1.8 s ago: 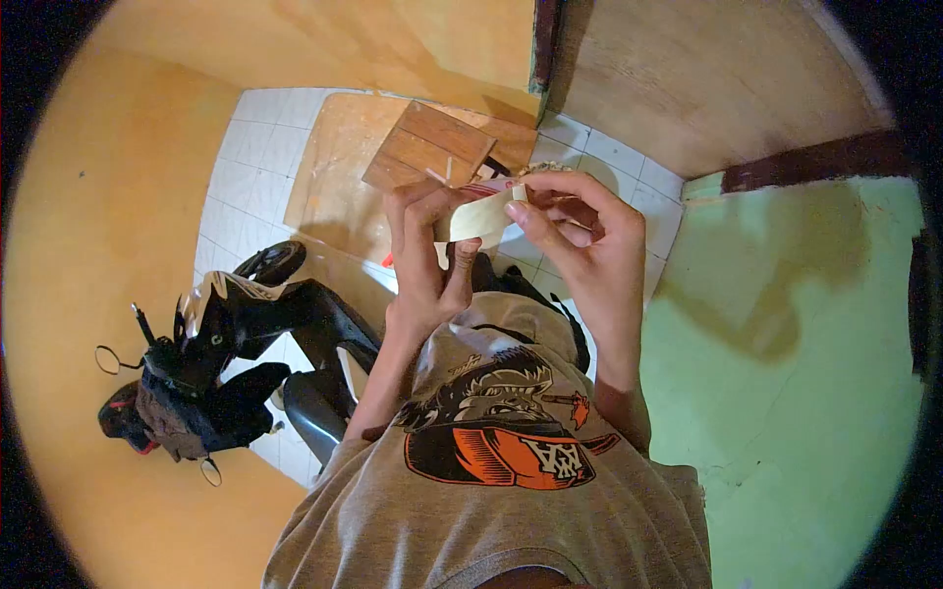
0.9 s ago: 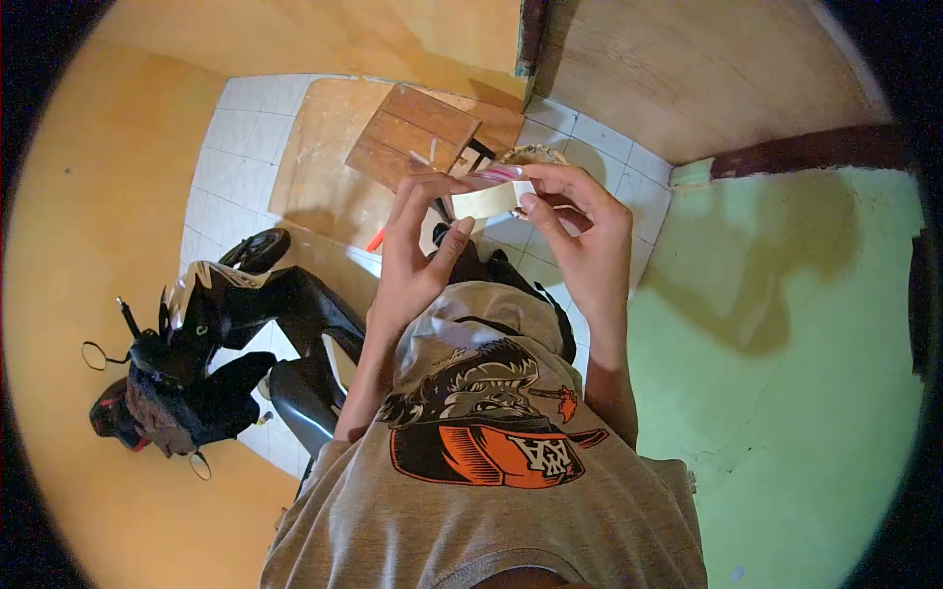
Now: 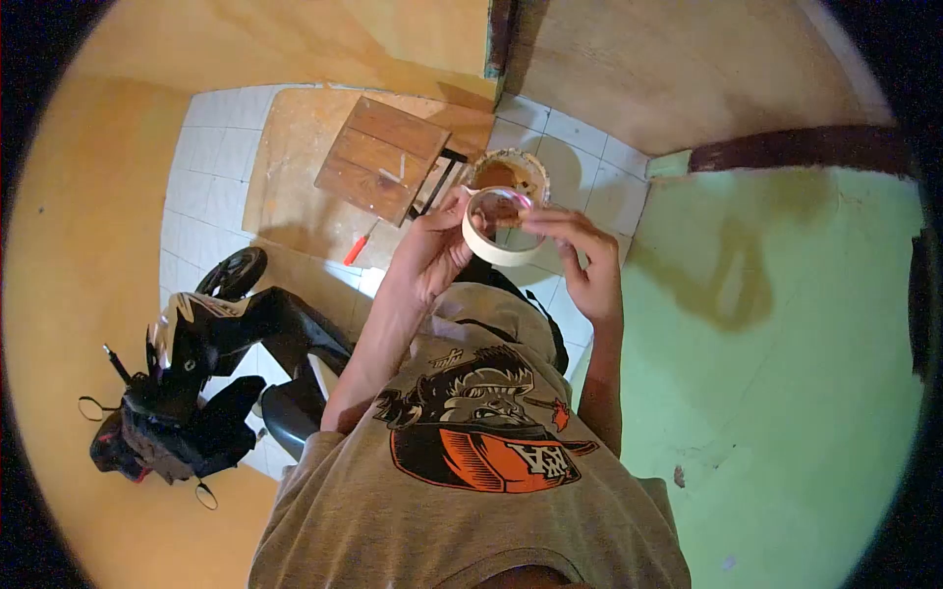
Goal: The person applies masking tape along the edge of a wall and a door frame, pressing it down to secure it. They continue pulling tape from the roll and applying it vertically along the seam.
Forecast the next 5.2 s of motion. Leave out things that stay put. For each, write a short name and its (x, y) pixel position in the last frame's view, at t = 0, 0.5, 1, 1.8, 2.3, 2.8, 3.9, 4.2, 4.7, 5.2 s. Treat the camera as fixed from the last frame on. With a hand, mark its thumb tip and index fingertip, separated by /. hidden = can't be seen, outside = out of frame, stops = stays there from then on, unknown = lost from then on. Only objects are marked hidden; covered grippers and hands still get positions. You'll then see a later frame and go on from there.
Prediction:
roll of masking tape: (502, 227) (518, 132) (509, 72) (495, 73) (491, 78) (492, 77) (474, 78) stops
left hand: (463, 197)/(474, 192) (504, 122)/(509, 123) (490, 84)/(492, 84) (487, 81)/(489, 81) (484, 81)/(488, 79) (488, 80)/(491, 77) (486, 80)/(493, 75) (487, 80)/(496, 78) (487, 77)/(494, 75) (486, 87)/(490, 88)
right hand: (555, 241)/(532, 224) (539, 131)/(528, 112) (493, 69)/(480, 63) (489, 71)/(475, 77) (487, 76)/(476, 80) (484, 74)/(472, 79) (484, 69)/(468, 77) (484, 67)/(466, 76) (483, 63)/(474, 68) (482, 63)/(472, 70)

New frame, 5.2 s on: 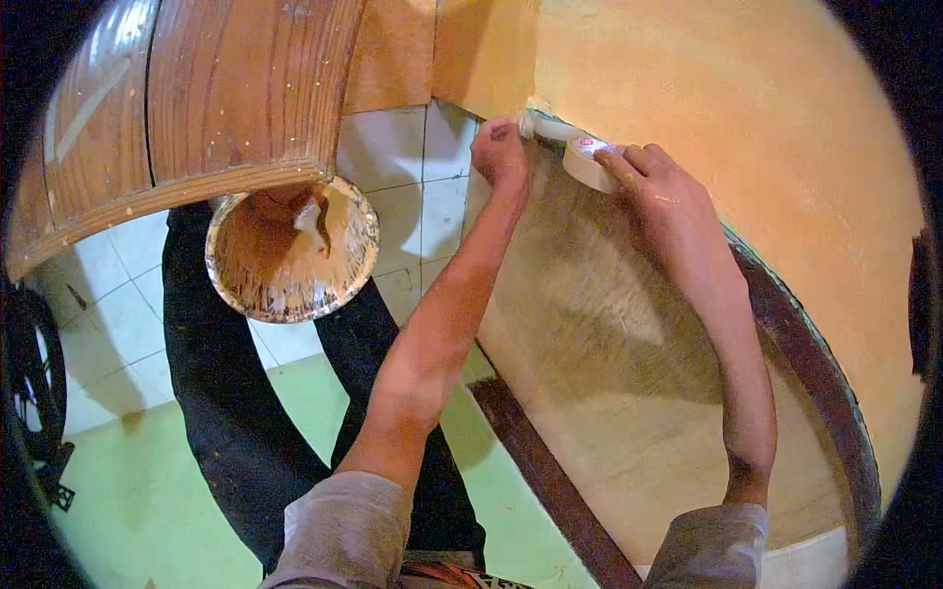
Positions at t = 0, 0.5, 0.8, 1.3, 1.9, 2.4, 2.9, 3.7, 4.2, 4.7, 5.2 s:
roll of masking tape: (592, 162) (597, 166) (583, 176) (589, 173) (600, 181) (609, 190) (609, 206) (595, 185) (598, 169) (599, 166) (628, 178)
left hand: (510, 119)/(508, 124) (541, 134)/(535, 118) (539, 135)/(532, 121) (536, 117)/(525, 115) (552, 129)/(548, 139) (541, 126)/(527, 116) (551, 150)/(546, 132) (532, 111)/(527, 112) (530, 113)/(522, 113) (531, 114)/(517, 118) (529, 116)/(514, 120)
right hand: (638, 197)/(609, 157) (633, 206)/(603, 150) (623, 213)/(591, 161) (617, 214)/(590, 149) (617, 216)/(594, 154) (626, 225)/(607, 164) (625, 244)/(612, 189) (619, 227)/(609, 188) (647, 208)/(626, 167) (646, 202)/(616, 153) (664, 216)/(639, 156)

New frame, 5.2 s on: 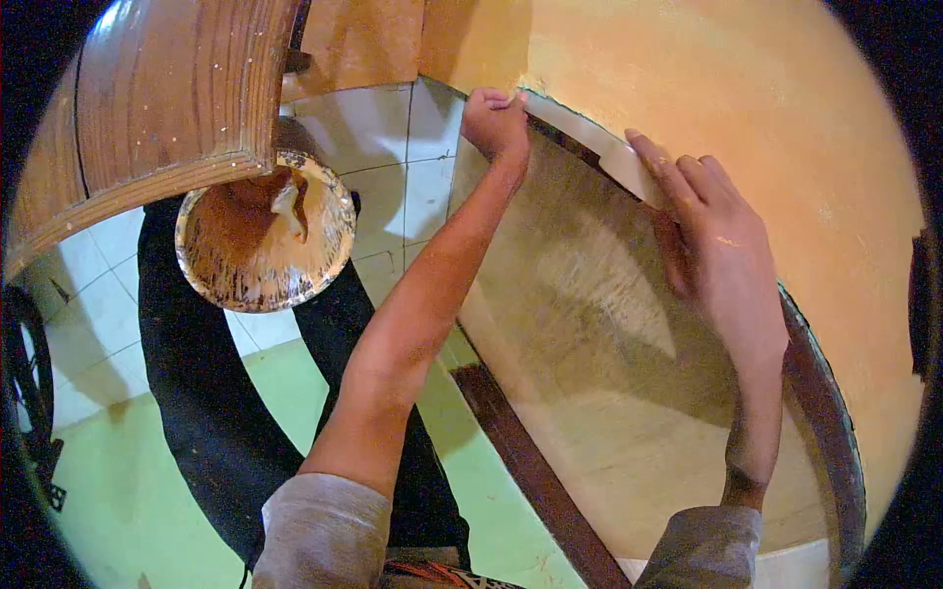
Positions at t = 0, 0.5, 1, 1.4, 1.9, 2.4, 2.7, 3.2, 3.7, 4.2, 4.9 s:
roll of masking tape: (632, 171) (622, 174) (630, 185) (653, 197) (684, 211) (698, 229) (698, 227) (691, 226) (690, 233) (700, 246) (725, 282)
left hand: (521, 96)/(504, 99) (524, 100)/(514, 96) (568, 120)/(524, 97) (571, 118)/(519, 95) (572, 118)/(520, 95) (580, 120)/(527, 95) (584, 126)/(541, 98) (609, 161)/(586, 125) (616, 187)/(612, 144) (629, 200)/(626, 157) (650, 221)/(656, 168)
right hand: (670, 217)/(646, 146) (650, 224)/(624, 154) (662, 229)/(630, 143) (686, 251)/(653, 158) (720, 275)/(689, 203) (724, 285)/(676, 206) (722, 286)/(682, 200) (741, 284)/(701, 200) (729, 282)/(681, 206) (738, 300)/(697, 215) (745, 333)/(731, 246)

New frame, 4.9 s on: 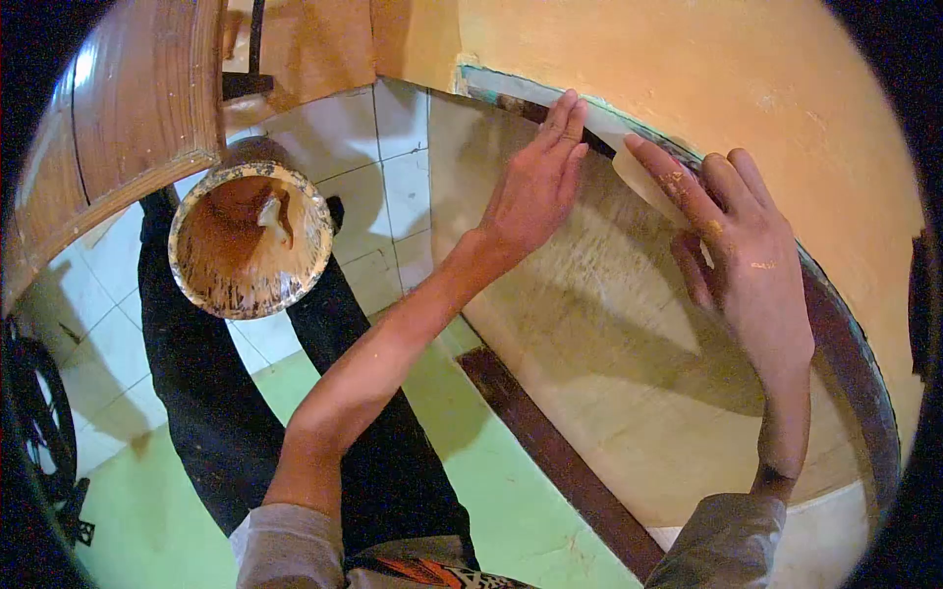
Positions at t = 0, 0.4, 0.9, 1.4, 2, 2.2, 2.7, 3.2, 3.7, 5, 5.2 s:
roll of masking tape: (656, 180) (665, 165) (664, 176) (678, 188) (682, 200) (701, 213) (758, 247) (783, 264) (804, 271) (842, 336) (835, 323)
left hand: (586, 152)/(581, 103) (598, 156)/(588, 106) (580, 144)/(572, 100) (582, 161)/(587, 113) (601, 170)/(601, 122) (609, 169)/(607, 121) (613, 165)/(613, 120) unknown
right hand: (702, 236)/(641, 136) (717, 232)/(665, 129) (724, 238)/(667, 141) (732, 249)/(674, 150) (721, 252)/(660, 176) (740, 260)/(686, 178) (796, 281)/(762, 207) (812, 298)/(781, 219) (812, 302)/(823, 223) (848, 375)/(846, 329) (834, 370)/(847, 294)

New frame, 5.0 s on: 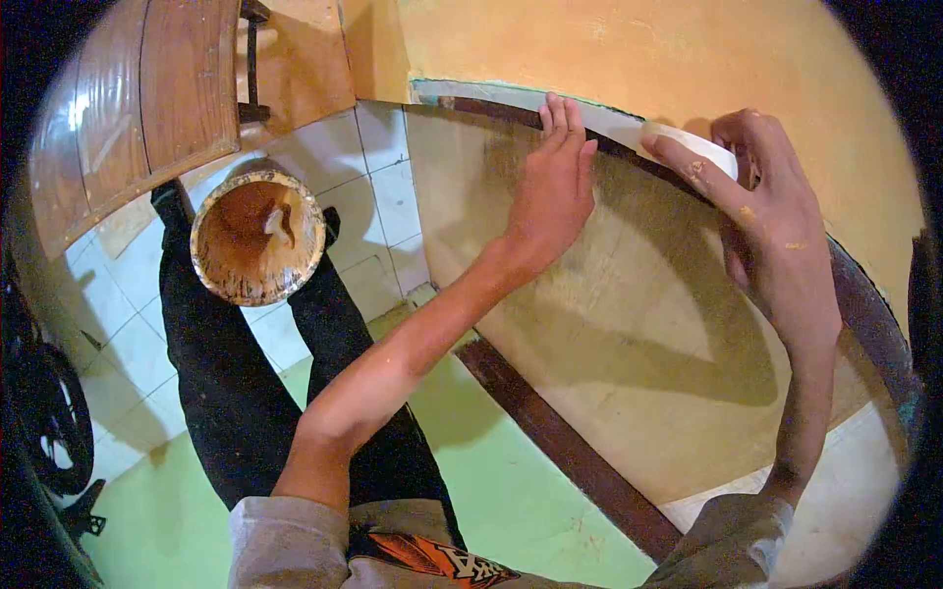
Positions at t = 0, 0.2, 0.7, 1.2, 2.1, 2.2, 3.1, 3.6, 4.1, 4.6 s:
roll of masking tape: (690, 153) (696, 158) (739, 189) (767, 200) (761, 213) (770, 225) (826, 222) (788, 224) (760, 207) (784, 236)
left hand: (586, 143)/(571, 101) (616, 161)/(597, 106) (625, 164)/(611, 111) (652, 169)/(630, 116) (715, 215)/(700, 146) (711, 212)/(694, 146) (478, 104)/(465, 86) (602, 163)/(591, 115) (728, 231)/(727, 207) (718, 249)/(739, 201)
right hand: (745, 206)/(664, 132) (737, 217)/(678, 119) (773, 228)/(720, 167) (794, 232)/(756, 143) (800, 253)/(797, 171) (812, 257)/(814, 172) (816, 231)/(847, 199) (803, 225)/(822, 171) (804, 241)/(796, 148) (819, 276)/(825, 191)

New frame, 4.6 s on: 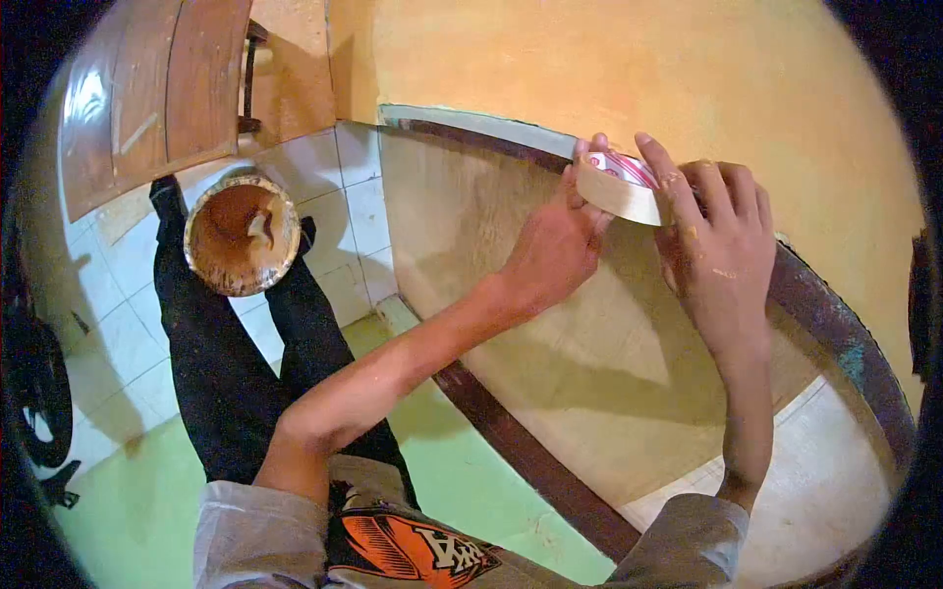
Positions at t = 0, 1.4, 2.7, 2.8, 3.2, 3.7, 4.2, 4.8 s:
roll of masking tape: (620, 188) (725, 230) (776, 271) (778, 272) (819, 316) (835, 329) (838, 334) (892, 376)
left hand: (595, 221)/(612, 180) (639, 230)/(647, 169) (703, 283)/(717, 223) (708, 286)/(724, 231) (735, 293)/(744, 253) (772, 316)/(764, 288) (783, 328)/(797, 287) (812, 343)/(826, 286)
right hand: (681, 224)/(643, 140) (762, 264)/(769, 194) (804, 297)/(841, 254) (803, 291)/(840, 259) (830, 344)/(870, 322) (844, 341)/(878, 328) (853, 350)/(890, 331) unknown

